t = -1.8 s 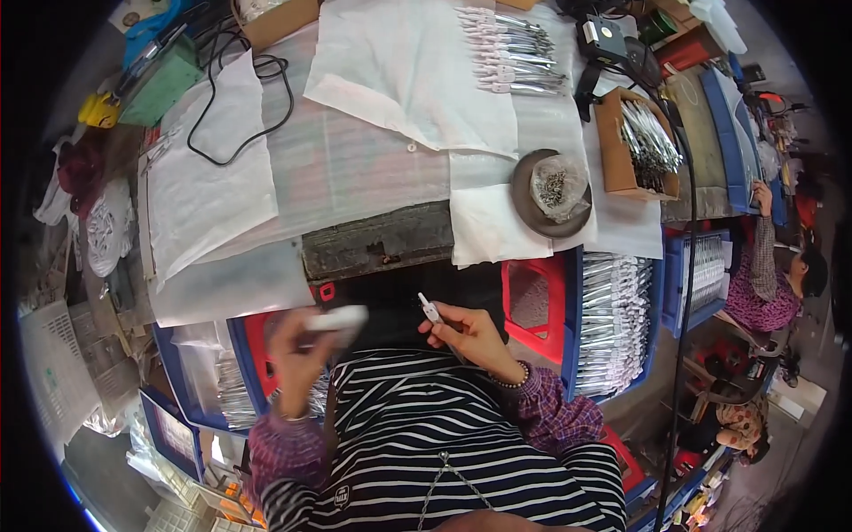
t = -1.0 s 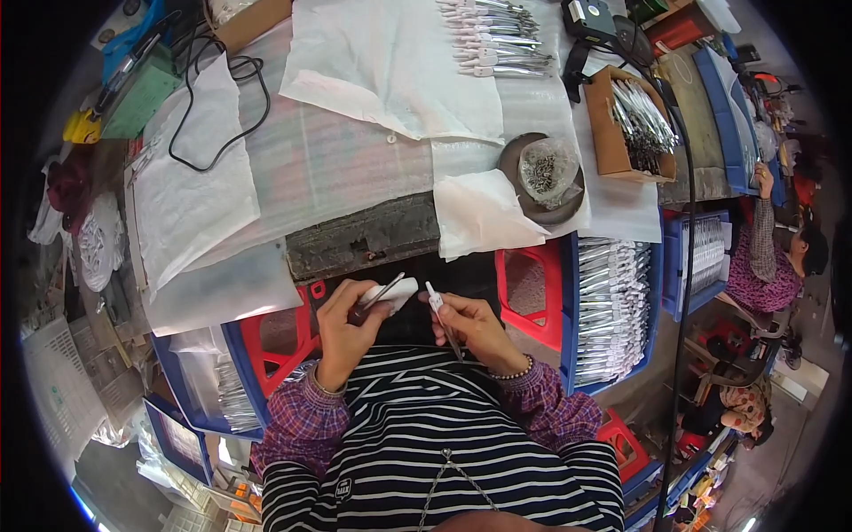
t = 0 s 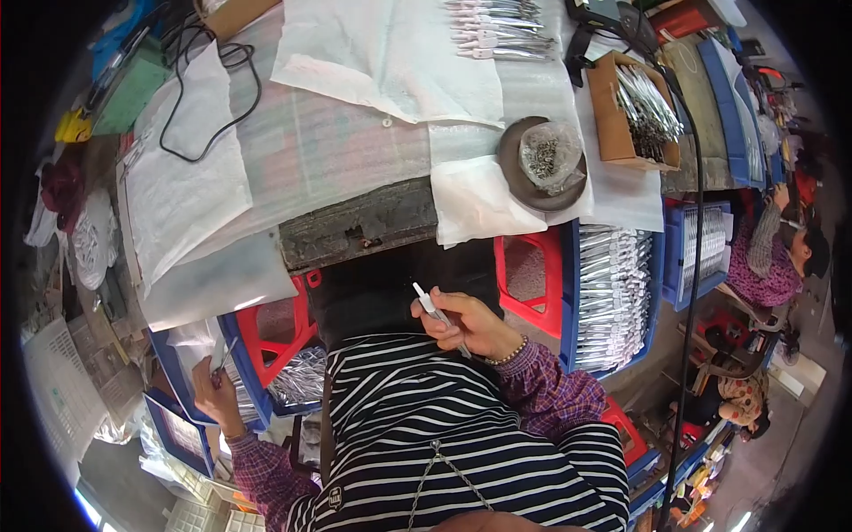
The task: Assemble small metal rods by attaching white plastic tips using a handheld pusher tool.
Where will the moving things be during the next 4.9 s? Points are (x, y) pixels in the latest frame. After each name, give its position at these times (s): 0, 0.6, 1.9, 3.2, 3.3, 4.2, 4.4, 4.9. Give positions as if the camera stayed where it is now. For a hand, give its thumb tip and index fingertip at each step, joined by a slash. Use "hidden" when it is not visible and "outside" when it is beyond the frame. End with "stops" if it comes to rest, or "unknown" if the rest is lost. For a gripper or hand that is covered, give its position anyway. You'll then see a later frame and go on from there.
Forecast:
red-handled screwdriver: (222, 363) hidden (337, 317) (378, 315) (371, 312) (466, 46) (465, 43) (352, 53)
metal rod with white plastic tip: (441, 318) (590, 342) (586, 375) hidden hidden hidden hidden hidden
metal rod with white plastic tip: hidden hidden hidden hidden hidden (497, 71) (504, 62) (439, 66)
left hand: (215, 371)/(207, 358) (305, 341)/(317, 324) (343, 312)/(360, 303) (366, 314)/(381, 304) (365, 306)/(382, 296) (462, 50)/(455, 44) (463, 48)/(456, 42) (361, 92)/(356, 93)
right hand: (435, 287)/(414, 315) (602, 317)/(580, 318) (593, 371)/(600, 369) (576, 317)/(585, 323) (548, 301)/(558, 304) (478, 296)/(472, 296) (480, 292)/(477, 291) (522, 300)/(527, 292)

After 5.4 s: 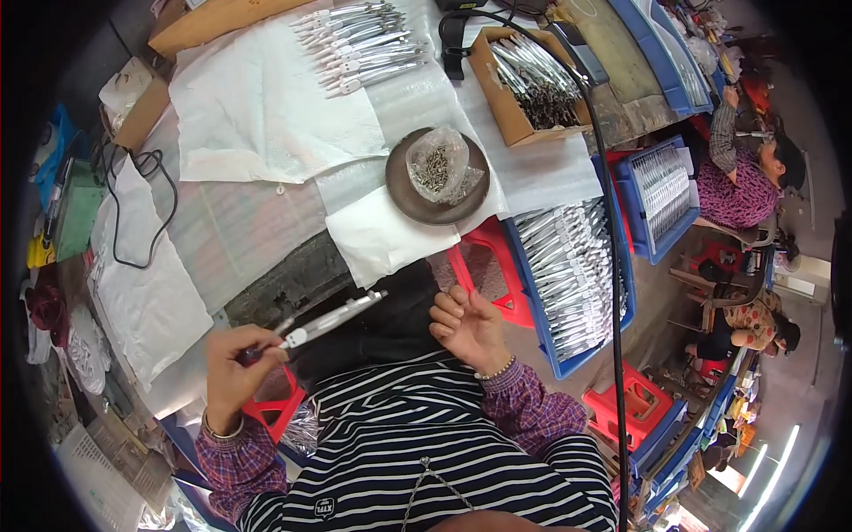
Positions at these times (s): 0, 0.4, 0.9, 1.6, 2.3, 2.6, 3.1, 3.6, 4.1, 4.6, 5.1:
red-handled screwdriver: (265, 343) (321, 366) (386, 370) (350, 359) (354, 366) (350, 360) (353, 357) (356, 359) (393, 395) stops
metal rod with white plastic tip: (333, 319) (370, 356) (414, 356) (443, 356) (440, 357) (441, 356) (440, 356) (443, 359) (462, 340) (447, 349) (447, 349)
left hand: (280, 356)/(275, 347) (324, 374)/(321, 365) (376, 370)/(378, 361) (371, 370)/(401, 355) (376, 392)/(409, 380) (375, 383)/(403, 364) (379, 374)/(405, 359) (378, 372)/(408, 362) (393, 374)/(413, 355) (403, 379)/(420, 359) (402, 379)/(420, 361)
right hand: (472, 298)/(467, 305) (478, 284)/(471, 312) (416, 358)/(405, 336) (441, 378)/(420, 366) (441, 376)/(421, 365) (441, 374)/(422, 363) (439, 375)/(420, 365) (443, 376)/(424, 366) (442, 345)/(441, 327) (430, 359)/(427, 340) (430, 360)/(424, 343)

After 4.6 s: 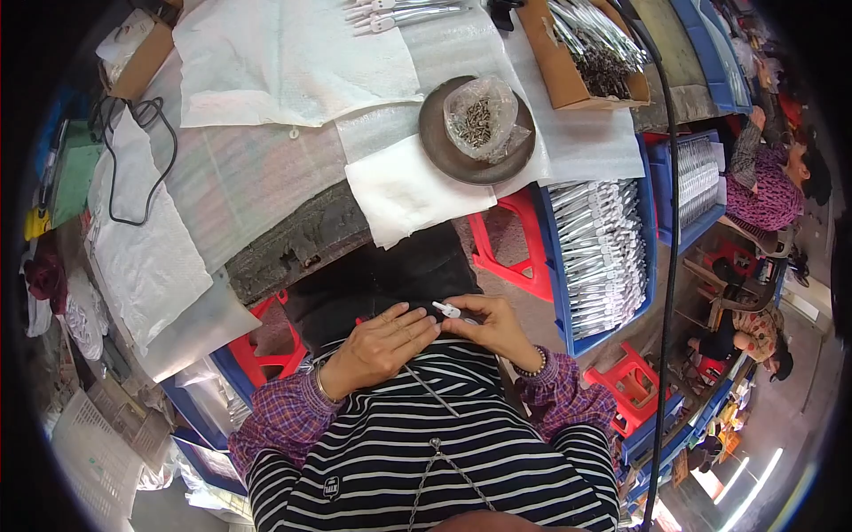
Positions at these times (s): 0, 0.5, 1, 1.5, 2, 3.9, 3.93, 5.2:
red-handled screwdriver: (407, 368) (406, 368) (415, 378) (418, 381) (422, 384) (390, 320) (389, 318) (408, 322)
metal rod with white plastic tip: (463, 317) (463, 317) (454, 312) (455, 313) (458, 312) (471, 315) (471, 315) (477, 302)
left hand: (416, 347)/(436, 327) (415, 347)/(437, 329) (424, 358)/(442, 343) (425, 360)/(444, 346) (421, 368)/(450, 352) (382, 337)/(391, 318) (382, 334)/(390, 314) (397, 349)/(399, 322)
right hand: (446, 327)/(443, 306) (445, 328)/(440, 308) (441, 315)/(430, 300) (442, 320)/(431, 305) (446, 320)/(435, 302) (451, 302)/(444, 288) (451, 302)/(444, 287) (458, 291)/(452, 274)

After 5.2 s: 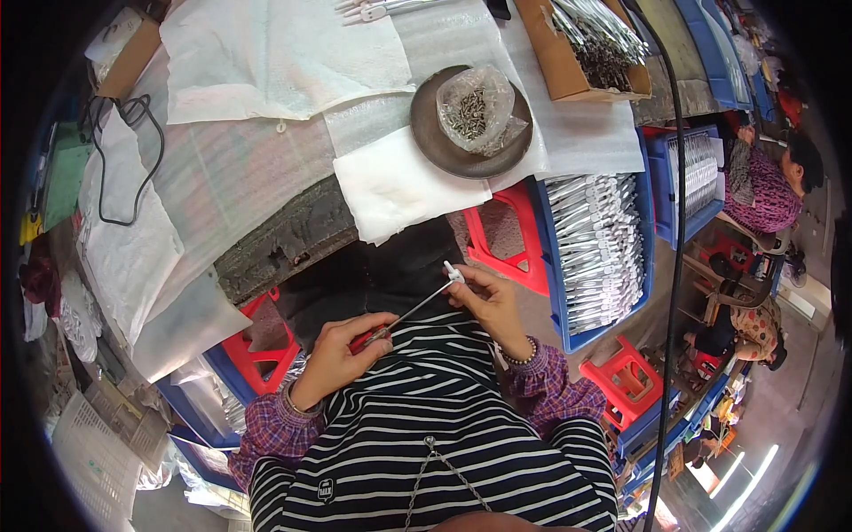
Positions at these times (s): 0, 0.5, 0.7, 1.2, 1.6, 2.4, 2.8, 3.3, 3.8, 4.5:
red-handled screwdriver: (401, 319) (400, 331) (402, 333) (399, 325) (398, 321) (390, 321) (390, 320) (385, 327) (386, 317) (365, 319)
metal rod with white plastic tip: (471, 298) (474, 295) (470, 298) (460, 299) (457, 298) (458, 296) (458, 295) (447, 293) (449, 289) (468, 288)
left hand: (390, 347)/(392, 319) (387, 339)/(404, 329) (390, 343)/(410, 331) (389, 345)/(397, 319) (386, 347)/(396, 318) (382, 344)/(385, 317) (377, 341)/(382, 317) (370, 330)/(391, 332) (378, 333)/(381, 317) (367, 342)/(359, 317)
right hand: (452, 287)/(446, 269) (457, 288)/(457, 269) (455, 292)/(455, 272) (447, 293)/(445, 274) (442, 291)/(442, 279) (445, 285)/(438, 275) (444, 287)/(440, 273) (434, 287)/(431, 271) (434, 285)/(434, 272) (452, 271)/(447, 257)

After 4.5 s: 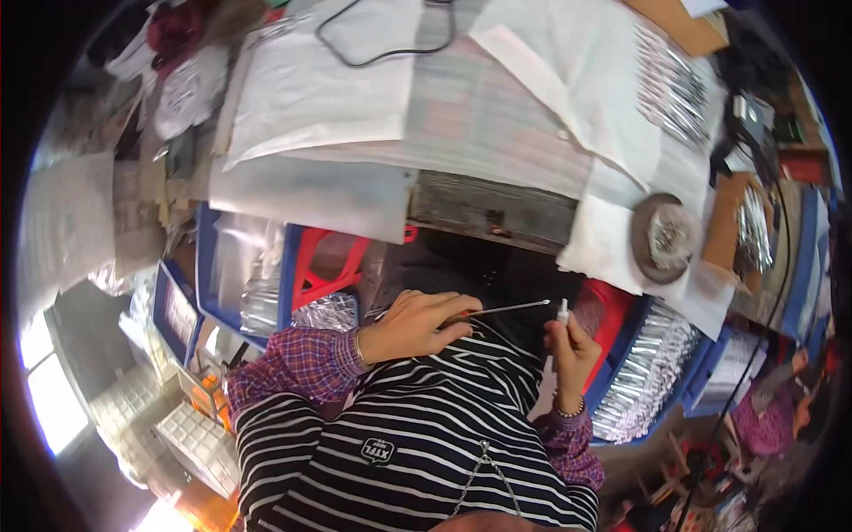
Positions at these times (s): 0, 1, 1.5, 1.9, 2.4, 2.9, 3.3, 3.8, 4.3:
red-handled screwdriver: (482, 313) (261, 267) (373, 273) (496, 271) (483, 300) (338, 268) (232, 270) (376, 287) (433, 268)
small folded white cloth: hidden (259, 258) (407, 261) (516, 269) (518, 301) (360, 252) (238, 256) hidden hidden
metal rod with white plastic tip: (558, 343) (529, 327) (510, 320) (506, 339) (521, 336) (516, 338) (514, 331) (610, 386) (599, 453)
left hand: (469, 332)/(478, 308) (265, 265)/(259, 255) (401, 280)/(396, 259) (487, 273)/(501, 259) (497, 309)/(509, 291) (356, 263)/(345, 247) (243, 274)/(228, 266) (385, 282)/(398, 278) (436, 271)/(449, 270)
right hand: (556, 322)/(557, 310) (515, 319)/(513, 302) (502, 322)/(500, 291) (501, 338)/(490, 313) (534, 306)/(510, 311) (528, 302)/(483, 313) (523, 298)/(486, 306) (608, 381)/(605, 365) (607, 453)/(606, 449)

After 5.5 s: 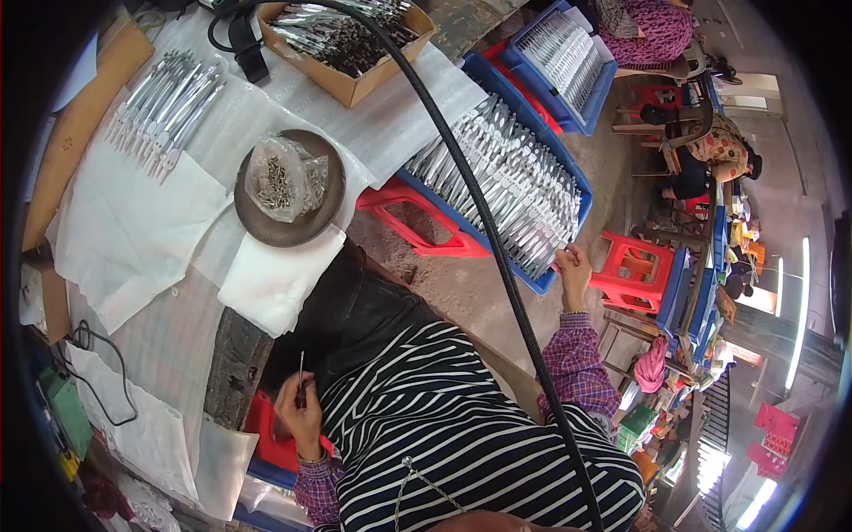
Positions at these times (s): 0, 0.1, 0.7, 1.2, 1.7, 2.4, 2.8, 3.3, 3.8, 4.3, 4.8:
red-handled screwdriver: (301, 380) (301, 378) (302, 374) (312, 371) (317, 363) (318, 357) (320, 363) (341, 368) (342, 358) (317, 385) (322, 389)
metal rod with white plastic tip: hidden hidden hidden hidden (166, 150) (174, 133) (290, 300) (371, 318) (378, 312) (386, 348) (389, 353)
left hand: (307, 383)/(305, 375) (308, 382)/(306, 375) (309, 379)/(307, 373) (317, 381)/(314, 374) (320, 376)/(317, 366) (322, 371)/(318, 362) (329, 377)/(319, 364) (351, 391)/(336, 372) (351, 381)/(339, 367) (346, 399)/(361, 366) (346, 401)/(367, 367)
right hand: (559, 251)/(565, 244) (562, 251)/(566, 244) (538, 248)/(541, 243) (373, 294)/(377, 280) (299, 290)/(292, 265) (196, 137)/(185, 136) (312, 302)/(287, 292) (363, 313)/(353, 305) (377, 293)/(365, 304) (404, 358)/(384, 359) (408, 365)/(385, 365)

